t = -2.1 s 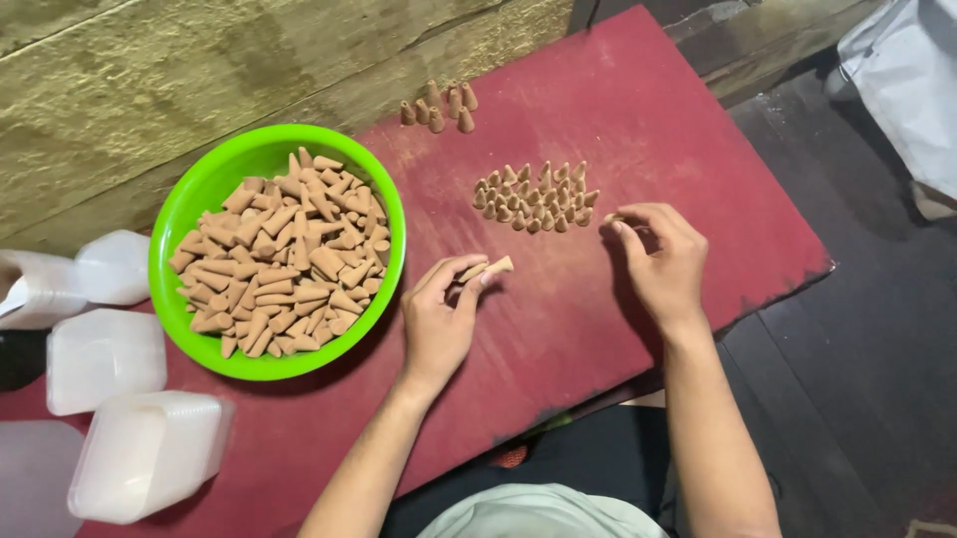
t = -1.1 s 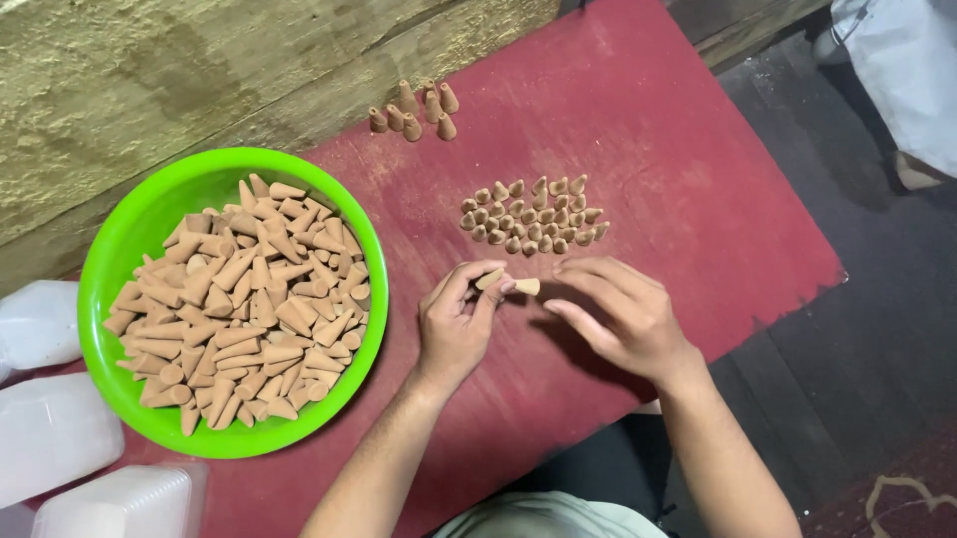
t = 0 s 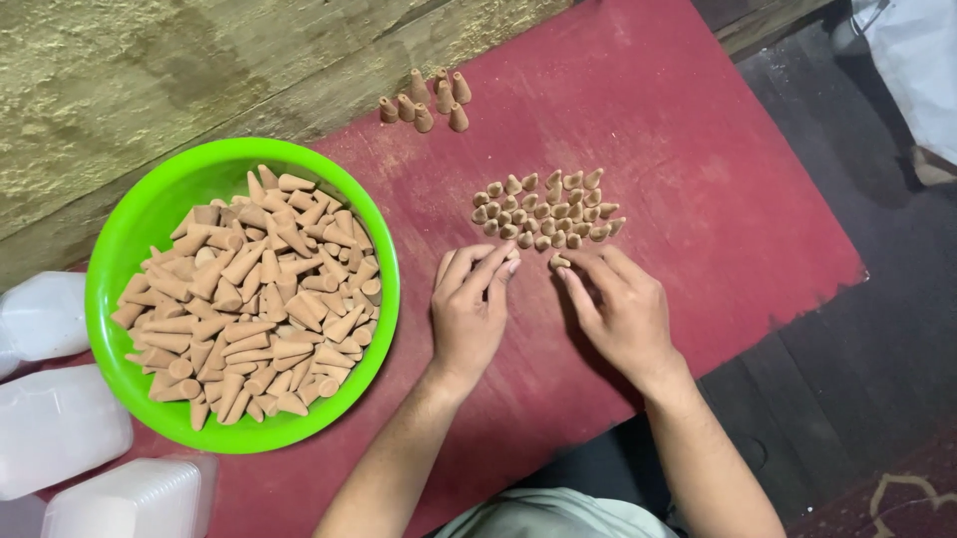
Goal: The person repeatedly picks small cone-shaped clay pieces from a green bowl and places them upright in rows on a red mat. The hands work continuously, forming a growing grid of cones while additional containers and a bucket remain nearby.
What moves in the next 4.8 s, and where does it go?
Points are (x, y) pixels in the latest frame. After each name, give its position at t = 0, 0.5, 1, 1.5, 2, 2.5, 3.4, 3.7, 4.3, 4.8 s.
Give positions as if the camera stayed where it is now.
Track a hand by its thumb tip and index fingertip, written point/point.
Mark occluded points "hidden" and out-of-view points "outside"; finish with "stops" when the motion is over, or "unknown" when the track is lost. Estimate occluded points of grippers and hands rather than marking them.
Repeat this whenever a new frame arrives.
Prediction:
small tan clay cone: hidden hidden hidden hidden hidden (285, 290) (536, 321) (531, 270) stops
left hand: (515, 259)/(513, 242) (514, 259)/(511, 239) (510, 262)/(503, 246) (405, 334)/(399, 319) (349, 332)/(344, 323) (258, 304)/(256, 299) (428, 462)/(424, 445) (336, 477)/(332, 460) (254, 419)/(248, 392) (298, 384)/(290, 346)
right hand: (560, 272)/(557, 257) (554, 266)/(555, 250) (561, 269)/(568, 250) (559, 282)/(558, 276) (559, 284)/(559, 280) (560, 285)/(558, 284) (545, 340)/(542, 328) (535, 290)/(540, 274) (519, 303)/(527, 293) (504, 347)/(503, 341)

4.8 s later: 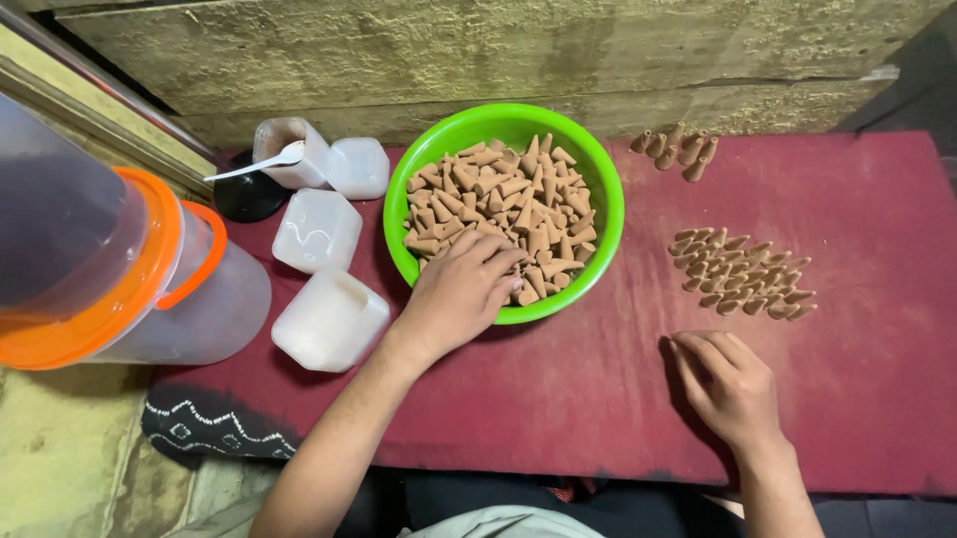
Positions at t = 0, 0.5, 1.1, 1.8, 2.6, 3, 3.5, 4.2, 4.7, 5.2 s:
small tan clay cone: hidden hidden hidden hidden hidden hidden hidden hidden (651, 354) (710, 391)
left hand: (515, 282)/(520, 254) (509, 246)/(502, 237) (518, 231)/(517, 221) (525, 247)/(520, 227) (485, 244)/(487, 244) (481, 236)/(487, 241) (470, 238)/(480, 236) (509, 249)/(490, 247) (640, 362)/(638, 352) (694, 404)/(690, 398)
right hand: (673, 346)/(675, 341) (682, 346)/(684, 340) (685, 344)/(688, 339) (685, 345)/(690, 338) (689, 346)/(691, 341) (686, 348)/(690, 342) (687, 346)/(689, 338) (688, 342)/(685, 335) (698, 365)/(702, 355) (723, 403)/(716, 403)

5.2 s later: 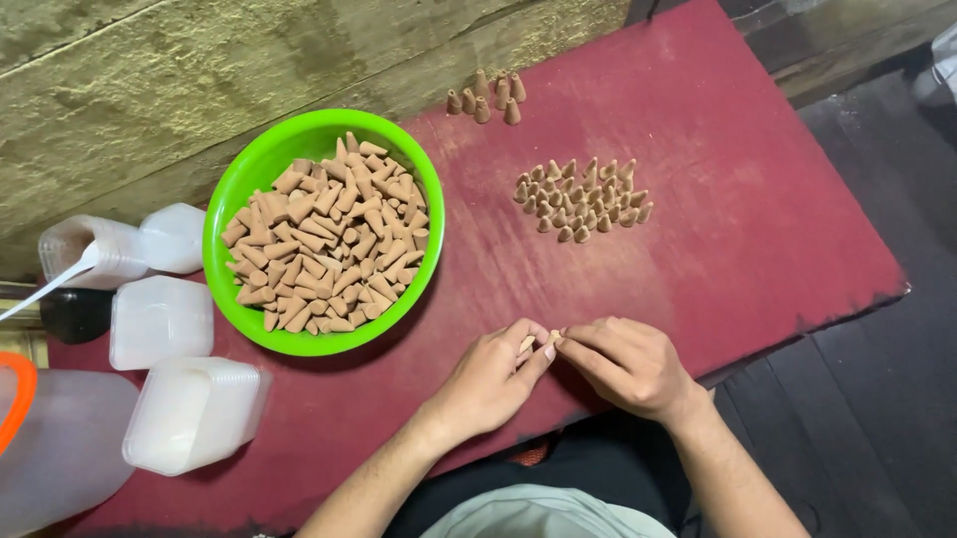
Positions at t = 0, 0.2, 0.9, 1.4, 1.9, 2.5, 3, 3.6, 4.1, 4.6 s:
small tan clay cone: (555, 336) (556, 343) (683, 226) (657, 200) stops
small tan clay cone: (526, 344) (539, 329) (520, 215) (526, 209) (521, 209) (534, 224) hidden hidden hidden hidden
left hand: (550, 353)/(551, 346) (542, 325)/(566, 337) (530, 222)/(524, 206) (531, 217)/(528, 190) (526, 221)/(522, 188) (368, 366)/(369, 357) (296, 362)/(291, 359) (288, 365)/(281, 358) stops
right hand: (565, 345)/(560, 346) (578, 333)/(574, 334) (680, 230)/(686, 218) (661, 206)/(664, 192) (656, 210)/(659, 194) (665, 208)/(659, 204) (329, 279)/(322, 273) (331, 257)/(322, 246) (339, 255)/(332, 243) (334, 236)/(339, 237)

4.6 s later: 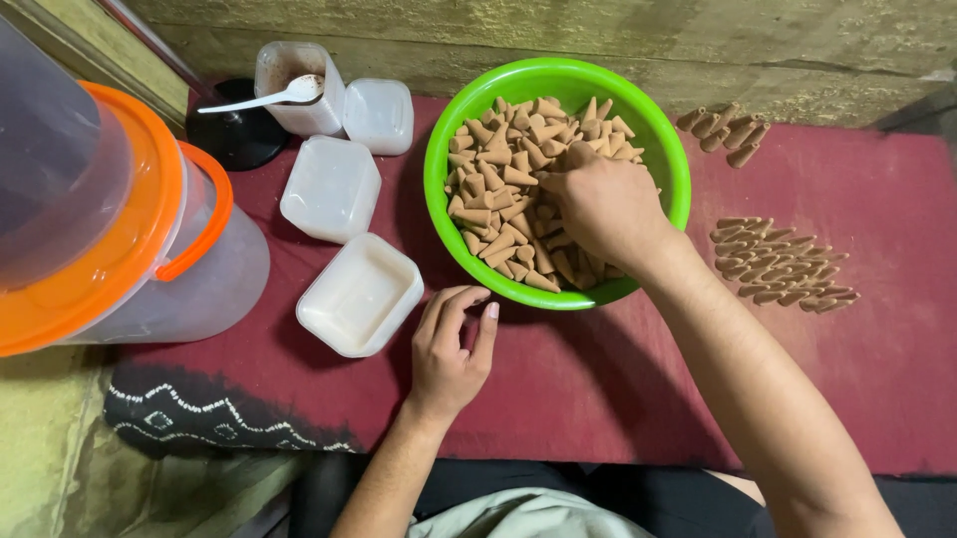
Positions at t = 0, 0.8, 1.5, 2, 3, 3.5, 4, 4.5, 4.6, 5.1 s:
small tan clay cone: hidden (608, 288) (730, 400) (759, 323) hidden hidden hidden hidden hidden hidden
small tan clay cone: hidden hidden (749, 417) (845, 400) (892, 286) (882, 288) (861, 287) hidden hidden hidden
left hand: (492, 304)/(489, 293) (524, 329)/(525, 314) (721, 404)/(736, 392) (760, 322)/(754, 318) (883, 269)/(867, 266) (870, 275)/(859, 271) (879, 292)/(886, 281) (678, 335)/(678, 333) (624, 333)/(621, 331) (505, 306)/(490, 291)
right hand: (559, 195)/(552, 196) (621, 292)/(622, 283) (735, 425)/(743, 403) (836, 399)/(870, 381) (880, 287)/(931, 258) (871, 292)/(926, 259) (867, 293)/(898, 272) (916, 287)/(918, 287) (922, 292)/(926, 293) (680, 322)/(692, 250)

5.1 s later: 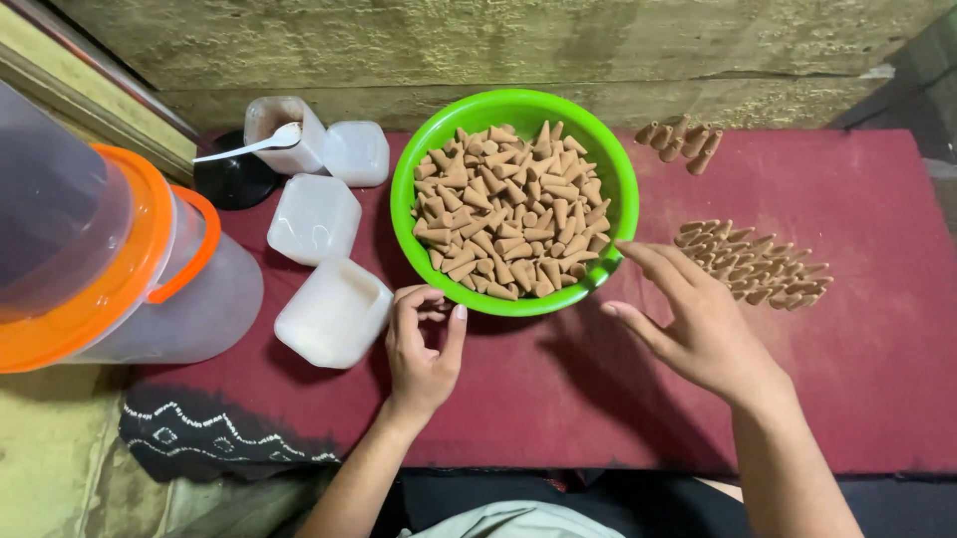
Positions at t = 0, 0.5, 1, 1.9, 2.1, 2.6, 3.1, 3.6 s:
small tan clay cone: hidden hidden hidden (710, 350) (767, 338) (776, 297) (760, 300) (760, 300)
left hand: (456, 309)/(442, 296) (463, 312)/(451, 293) (461, 306)/(448, 289) (470, 312)/(458, 298) (470, 308)/(455, 296) (470, 305)/(455, 292) (467, 315)/(459, 301) (472, 309)/(465, 296)
right hand: (609, 313)/(615, 245) (499, 153)/(493, 140) (510, 165)/(506, 146) (707, 351)/(714, 350) (763, 339)/(774, 338) (772, 301)/(781, 294) (772, 310)/(790, 310) (495, 288)/(480, 223)

